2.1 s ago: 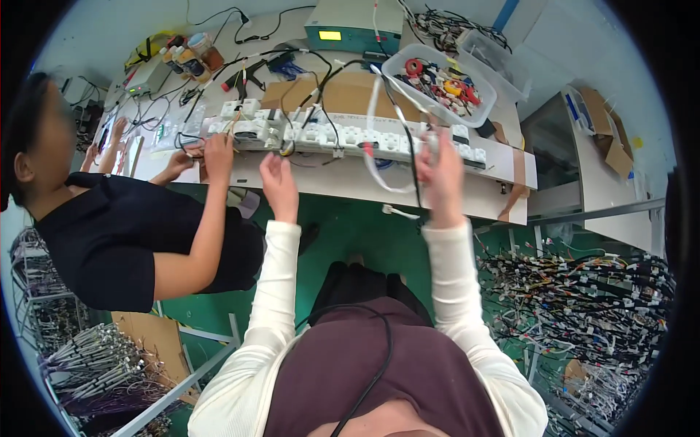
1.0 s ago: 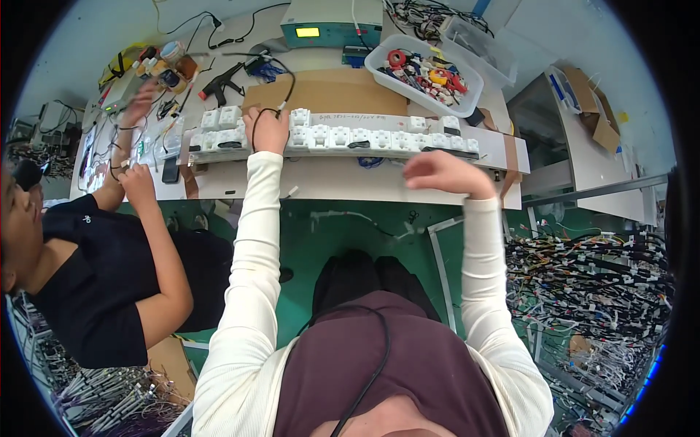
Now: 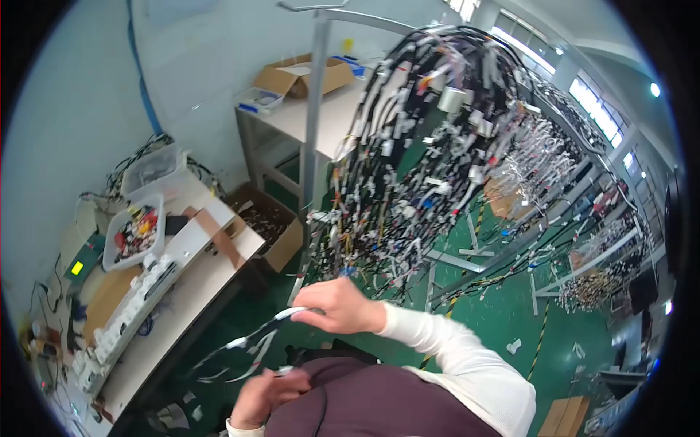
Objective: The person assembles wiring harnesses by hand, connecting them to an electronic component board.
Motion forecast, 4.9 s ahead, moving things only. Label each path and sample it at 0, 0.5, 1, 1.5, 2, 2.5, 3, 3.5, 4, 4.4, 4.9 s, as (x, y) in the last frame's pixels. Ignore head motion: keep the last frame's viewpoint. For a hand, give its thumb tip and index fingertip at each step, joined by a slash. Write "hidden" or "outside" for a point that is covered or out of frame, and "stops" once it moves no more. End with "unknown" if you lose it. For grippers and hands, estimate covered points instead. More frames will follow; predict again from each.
black and white wiring harness: (279, 318) (297, 61) (268, 38) (288, 90) stops
black and white wiring harness: hidden hidden hidden hidden hidden hidden outside outside (68, 348) (52, 315) (46, 342)
left hand: (274, 371)/(298, 377) (268, 78)/(261, 117) (287, 110)/(248, 73) (243, 376)/(242, 374) outside unknown
right hand: (297, 318)/(301, 310) (406, 138)/(422, 93) (317, 210)/(319, 188) (212, 279)/(210, 273) (179, 299)/(170, 291) (176, 421)/(170, 426) outside (175, 432)/(191, 433) (151, 337)/(134, 319) (119, 329)/(107, 337) (106, 349)/(110, 350)

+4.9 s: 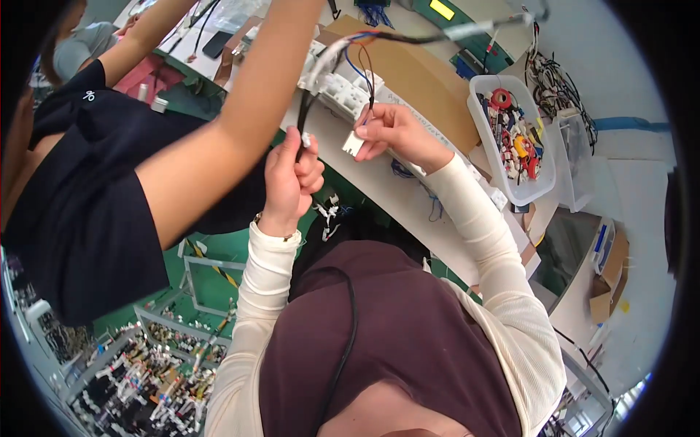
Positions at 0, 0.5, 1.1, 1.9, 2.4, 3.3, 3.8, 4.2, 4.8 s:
black and white wiring harness: (345, 46) (274, 13) outside (296, 39) (313, 29) outside outside (332, 35) (378, 13)
left hand: (286, 125)/(312, 149) (295, 102)/(314, 123) (338, 119)/(341, 120) (323, 164)/(320, 153) (355, 137)/(357, 139) (335, 141)/(378, 140) (336, 114)/(340, 112) (330, 115)/(325, 100) (330, 104)/(339, 109)
right hand: (359, 131)/(356, 131) (351, 131)/(339, 130) (378, 115)/(369, 105) (326, 106)/(328, 98) (341, 89)/(363, 64) (427, 41)/(402, 52) (383, 88)/(383, 77) (340, 132)/(338, 122) (408, 84)/(401, 90)

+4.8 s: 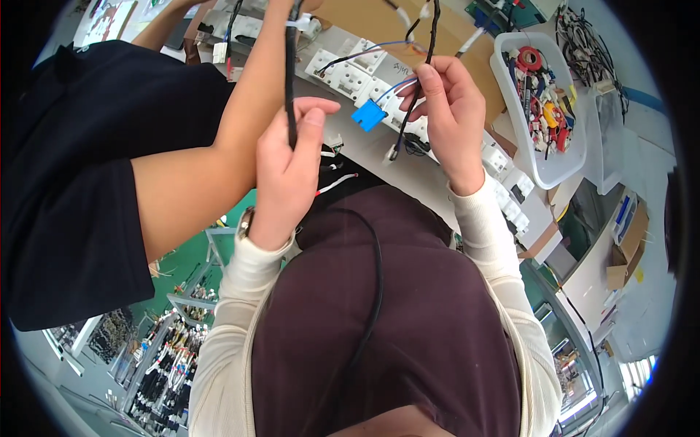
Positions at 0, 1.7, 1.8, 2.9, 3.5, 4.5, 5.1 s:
black and white wiring harness: (361, 49) (304, 28) (303, 29) (292, 64) (309, 46) (366, 23) (330, 3)
left hand: (318, 112)/(332, 113) (318, 99)/(319, 94) (316, 98)/(316, 92) (304, 101)/(301, 95) (302, 86)/(300, 78) (369, 117)/(362, 102) (336, 89)/(334, 95)
right hand: (422, 67)/(412, 71) (370, 116)/(359, 107) (365, 117)/(354, 107) (350, 98)/(354, 84) (351, 97)/(364, 68) (396, 105)/(394, 89) (368, 68)/(370, 59)

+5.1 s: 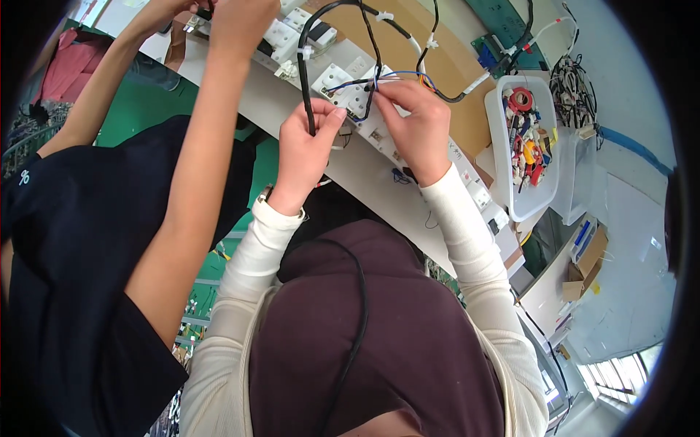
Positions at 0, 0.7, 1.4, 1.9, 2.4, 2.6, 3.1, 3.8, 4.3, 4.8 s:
black and white wiring harness: (355, 16) (308, 92) (353, 120) (341, 125) (365, 129) (358, 130) (335, 138) (351, 119) (386, 141) (374, 164)
left hand: (340, 112)/(336, 117) (329, 115)/(342, 118) (371, 211)/(367, 211) (380, 202)/(376, 205) (388, 213)/(388, 211) (394, 224)/(394, 219) (374, 207)/(374, 171) (388, 130)/(390, 122) (341, 213)/(338, 197) (374, 182)/(387, 204)
right hand: (379, 96)/(382, 86) (380, 185)/(373, 168) (391, 170)/(400, 164) (401, 167)/(408, 160) (406, 213)/(394, 196) (410, 197)/(398, 180) (403, 169)/(405, 151) (392, 183)/(413, 162) (382, 163)/(367, 178) (347, 230)/(335, 227)

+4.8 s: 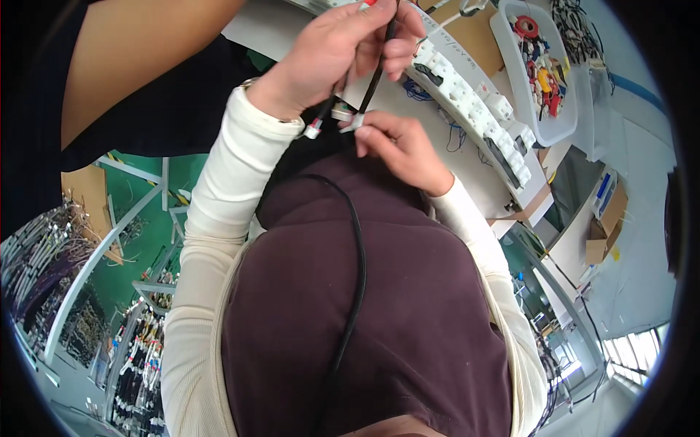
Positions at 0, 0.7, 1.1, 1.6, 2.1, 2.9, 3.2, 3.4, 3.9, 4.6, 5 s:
black and white wiring harness: (383, 33) (403, 27) (410, 36) (376, 46) (381, 51) (376, 53) (377, 52) (390, 63) (380, 57) (383, 63) (388, 59)
left hand: (383, 15)/(403, 56) (424, 23)/(437, 53) (437, 46)/(449, 72) (434, 126)/(455, 117) (451, 154)/(456, 138) (435, 113)/(447, 107) (438, 112)/(446, 106) (439, 112)/(448, 105) (437, 107)/(449, 102) (435, 96)/(445, 83) (436, 103)/(451, 102)
right hand: (360, 131)/(346, 132) (386, 126)/(406, 102) (418, 133)/(432, 124) (452, 138)/(458, 126) (464, 136)/(478, 121) (455, 141)/(459, 130) (460, 138)/(463, 130) (473, 135)/(475, 126) (461, 140)/(464, 127) (468, 123)/(486, 94) (467, 130)/(474, 127)

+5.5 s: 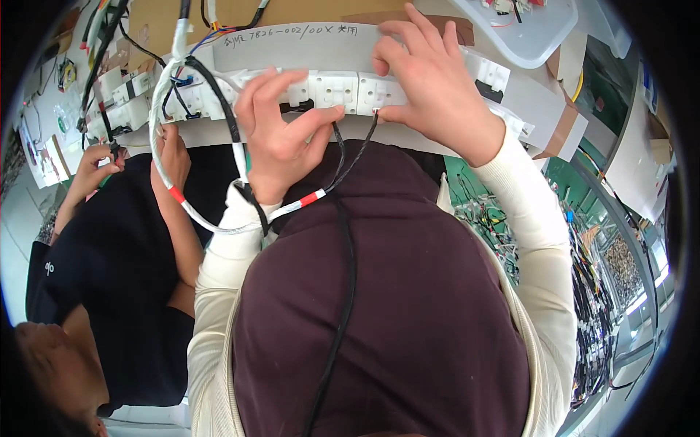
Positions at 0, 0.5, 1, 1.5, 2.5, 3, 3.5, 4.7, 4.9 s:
black and white wiring harness: (232, 126) (229, 125) (250, 134) (260, 145) (193, 79) (272, 122) (251, 64) (259, 147) (329, 201)
left hand: (325, 117)/(337, 112) (322, 90)/(324, 57) (295, 151)/(300, 151) (213, 250)/(237, 228) (241, 180)/(229, 148) (225, 144)/(219, 139) (229, 99)/(246, 103) (226, 216)/(261, 205) (440, 257)/(430, 197)
right hand: (391, 99)/(382, 64) (395, 107)/(389, 62) (393, 110)/(394, 107) (376, 114)/(386, 92) (220, 150)/(223, 137) (250, 113)/(233, 121) (232, 93)/(233, 73) (356, 222)/(357, 209) (514, 146)/(491, 212)

